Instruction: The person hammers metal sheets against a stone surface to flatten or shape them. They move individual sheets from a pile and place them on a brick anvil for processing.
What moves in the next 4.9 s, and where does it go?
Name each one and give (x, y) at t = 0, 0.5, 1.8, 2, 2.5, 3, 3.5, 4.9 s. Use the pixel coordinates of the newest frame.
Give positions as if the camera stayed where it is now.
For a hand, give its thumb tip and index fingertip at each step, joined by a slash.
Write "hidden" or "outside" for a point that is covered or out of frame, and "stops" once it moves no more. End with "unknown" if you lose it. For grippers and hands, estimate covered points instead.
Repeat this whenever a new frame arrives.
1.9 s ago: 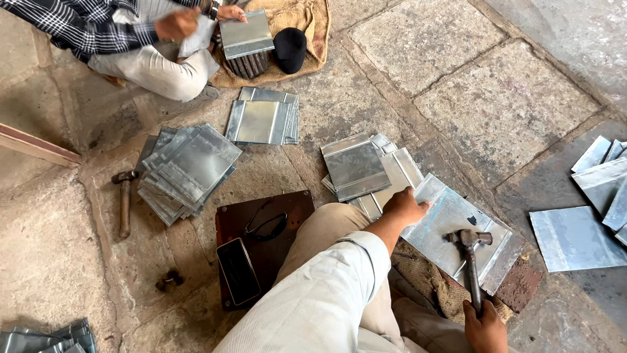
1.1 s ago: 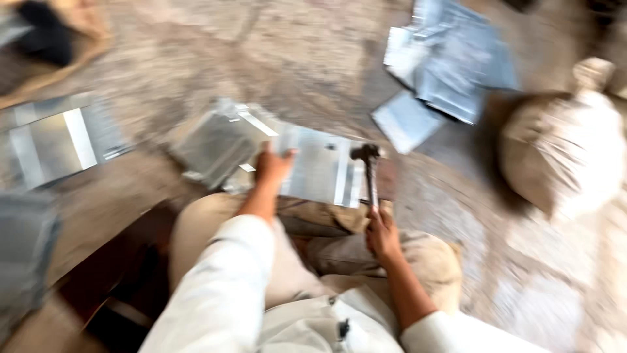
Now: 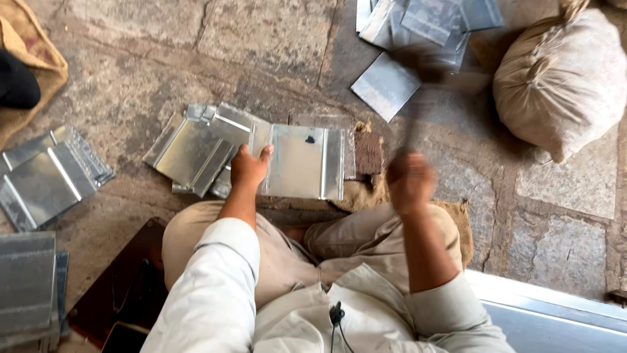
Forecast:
ball-peen hammer: (415, 108) (340, 140) (415, 151) (351, 129) (397, 125) (352, 121) (459, 99) (529, 110)
right hand: (413, 151)/(391, 169) (358, 165)/(359, 183) (389, 170)/(380, 172) (365, 164)/(364, 177) (385, 156)/(374, 166) (360, 158)/(361, 168) (430, 155)/(405, 159) (480, 150)/(444, 153)

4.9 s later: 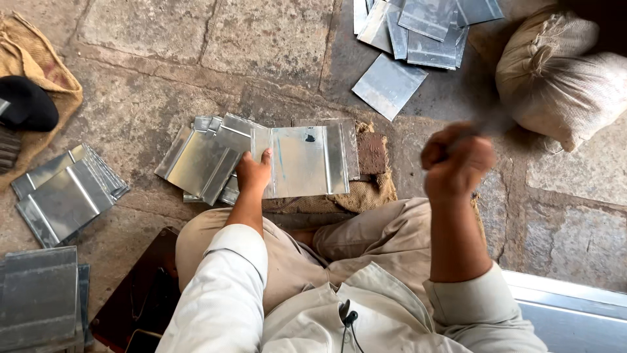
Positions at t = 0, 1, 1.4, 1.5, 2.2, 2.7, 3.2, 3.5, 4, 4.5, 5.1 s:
ball-peen hammer: (524, 103) (379, 151) (458, 111) (523, 106) (475, 82) (346, 128) (363, 145) (354, 115) (330, 157) (522, 150) (462, 89)
left hand: (271, 150)/(255, 158) (266, 149)/(253, 159) (261, 148)/(251, 158) (261, 147)/(251, 156) (260, 149)/(253, 160) (255, 149)/(250, 161) (270, 151)/(252, 159) (268, 149)/(252, 157) stops
right hand: (478, 146)/(443, 150) (369, 176)/(370, 185) (423, 153)/(411, 151) (468, 139)/(455, 129) (446, 123)/(426, 121) (358, 148)/(351, 162) (361, 157)/(355, 172) (366, 142)/(359, 153) (352, 162)/(351, 169) (446, 164)/(425, 152) (434, 139)/(412, 138)

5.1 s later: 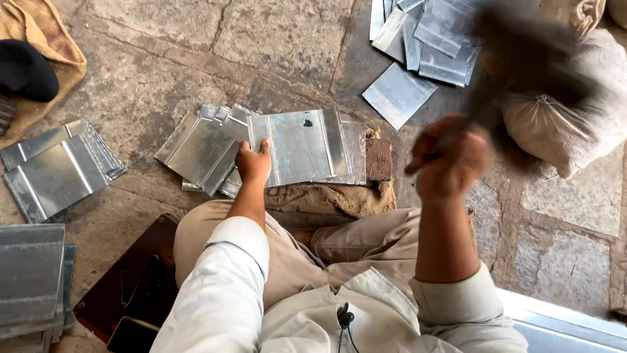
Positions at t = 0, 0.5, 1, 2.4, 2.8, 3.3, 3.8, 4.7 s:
ball-peen hammer: (485, 100) (352, 131) (352, 155) (372, 168) (484, 117) (358, 146) (351, 170) (361, 144)
right hand: (452, 146)/(427, 143) (368, 155)/(362, 175) (369, 170)/(359, 174) (374, 184)/(370, 192) (464, 164)/(433, 157) (373, 165)/(369, 190) (360, 184)/(361, 192) (369, 170)/(369, 184)

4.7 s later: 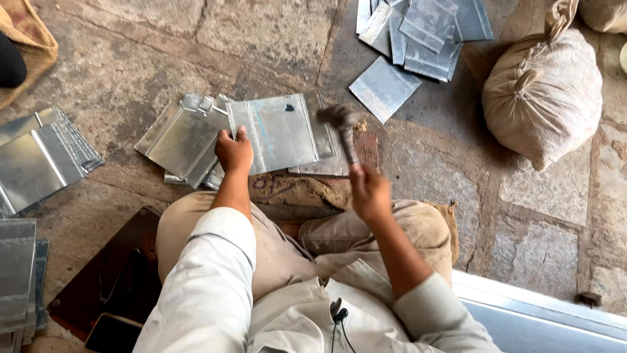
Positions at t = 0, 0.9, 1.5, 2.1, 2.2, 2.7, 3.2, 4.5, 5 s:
ball-peen hammer: (347, 141) (365, 172) (336, 171) (450, 120) (402, 122) (380, 113) (379, 102) (390, 127) (379, 116)
left hand: (242, 127)/(235, 136) (243, 126)/(235, 135) (245, 126)/(234, 133) (253, 128)/(256, 117) (254, 127)/(256, 117) (254, 125)/(257, 117) (254, 125)/(256, 117) (251, 128)/(254, 120) (247, 124)/(249, 118)
right hand: (354, 168)/(353, 181) (360, 189)/(356, 194) (346, 189)/(347, 200) (426, 154)/(410, 146) (389, 150)/(377, 149) (373, 146)/(366, 145) (378, 139)/(371, 146) (376, 152)/(369, 154) (375, 150)/(368, 152)

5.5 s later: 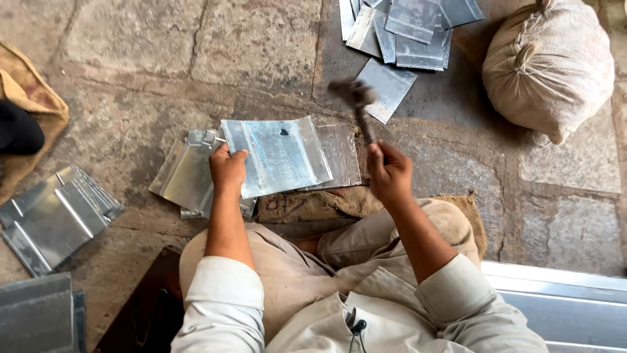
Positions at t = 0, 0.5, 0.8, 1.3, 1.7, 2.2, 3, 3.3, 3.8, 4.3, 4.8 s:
ball-peen hammer: (362, 120) (352, 120) (353, 149) (372, 135) (366, 129) (355, 159) (382, 187) (382, 186) (406, 136) (339, 146) (379, 171)
ridged metal sheet with a black mark: (276, 156) (276, 151) (278, 153) (276, 154) (276, 154) (276, 152) (279, 159) (277, 162) (283, 171) stops
left hand: (245, 150)/(246, 142) (245, 150)/(243, 144) (245, 149)/(246, 142) (244, 150)/(245, 144) (243, 150)/(244, 144) (243, 150)/(244, 144) (244, 161)/(239, 161) (235, 159)/(232, 162) (253, 171)/(241, 158) (248, 172)/(239, 161) (246, 165)/(242, 163)
right hand: (370, 151)/(366, 159) (364, 151)/(359, 161) (358, 167)/(356, 171) (368, 163)/(360, 167) (373, 161)/(367, 169) (361, 183)/(360, 190) (372, 194)/(376, 198) (372, 192)/(376, 196) (396, 172)/(406, 156) (351, 178)/(354, 159) (378, 193)/(377, 193)

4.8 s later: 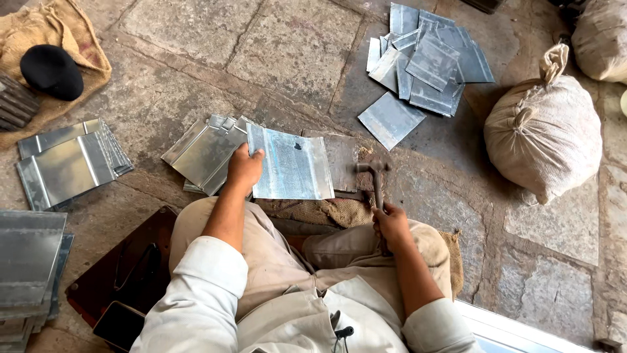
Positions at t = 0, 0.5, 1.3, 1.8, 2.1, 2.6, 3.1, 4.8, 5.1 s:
ball-peen hammer: (377, 188) (378, 194) (376, 194) (372, 196) (374, 197) (372, 197) (376, 193) (394, 146) (381, 101)
ridged metal sheet with a black mark: (289, 164) (317, 152) (311, 168) (311, 168) (311, 168) (311, 168) (310, 168) (299, 168) (296, 164)
left hand: (262, 151)/(258, 150) (284, 158)/(292, 149) (300, 150)/(297, 143) (301, 176)/(294, 161) (299, 173)/(291, 154) (279, 151)/(261, 144) (285, 185)/(261, 158) (278, 159)/(253, 166) (274, 157)/(249, 164)
right hand: (372, 208)/(371, 207) (371, 207)/(370, 207) (369, 205)/(368, 206) (365, 204)/(366, 208) (366, 207)/(366, 211) (364, 207)/(365, 210) (370, 207)/(371, 208) (377, 158)/(370, 166) (377, 139)/(384, 146)

